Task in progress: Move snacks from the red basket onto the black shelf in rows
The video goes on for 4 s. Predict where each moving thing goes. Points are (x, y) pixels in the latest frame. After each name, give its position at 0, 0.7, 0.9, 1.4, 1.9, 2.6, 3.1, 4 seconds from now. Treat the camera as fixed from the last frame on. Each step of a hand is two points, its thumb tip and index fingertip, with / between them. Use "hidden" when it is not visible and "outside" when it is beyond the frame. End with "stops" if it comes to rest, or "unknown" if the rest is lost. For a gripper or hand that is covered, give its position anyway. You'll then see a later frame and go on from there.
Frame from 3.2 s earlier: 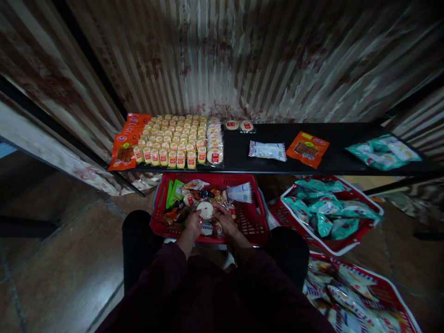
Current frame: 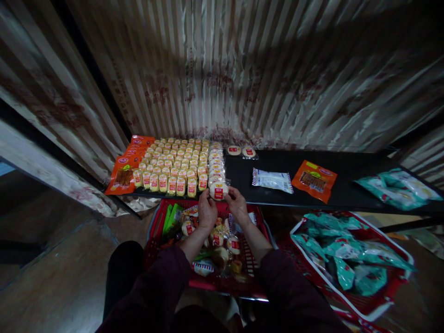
left hand: (211, 201)/(210, 189) (213, 207)/(217, 192) stops
right hand: (224, 193)/(225, 188) (224, 193)/(225, 189) (224, 193)/(224, 188) (224, 192)/(224, 188) (223, 191)/(224, 187) (222, 189)/(222, 185) (222, 190)/(225, 185) (221, 186)/(224, 178)

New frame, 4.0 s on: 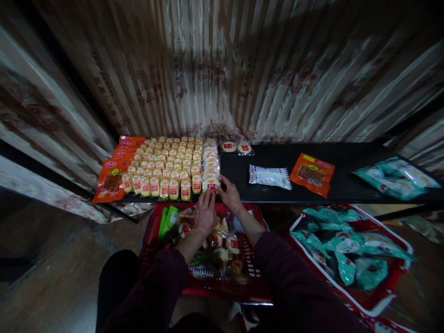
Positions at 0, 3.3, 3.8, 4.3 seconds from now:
left hand: (212, 210)/(215, 193) (201, 245)/(197, 242) (202, 247)/(200, 241) (203, 242)/(200, 236)

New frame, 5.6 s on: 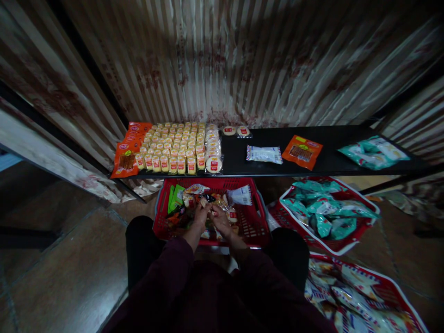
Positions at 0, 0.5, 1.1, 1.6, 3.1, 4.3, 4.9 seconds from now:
round white wrapped cake with red label: (210, 209) (204, 209) (208, 210) (210, 210) (222, 200) (240, 155) (236, 142)
right hand: (207, 211)/(204, 208) (213, 209)/(211, 205) (215, 209)/(213, 207) (215, 210)/(211, 211) unknown

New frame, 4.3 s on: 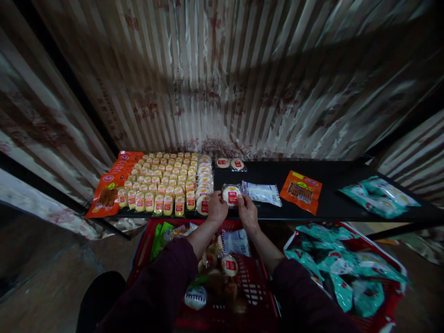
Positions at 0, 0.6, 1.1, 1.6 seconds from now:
round white wrapped cake with red label: (232, 195) (228, 178) (225, 170) (225, 166)
left hand: (222, 202)/(222, 192) (227, 184)/(223, 178) (228, 172)/(223, 171) (227, 166)/(224, 168)
right hand: (240, 196)/(237, 195) (234, 178)/(232, 179) (231, 171)/(229, 172) (228, 165)/(228, 167)

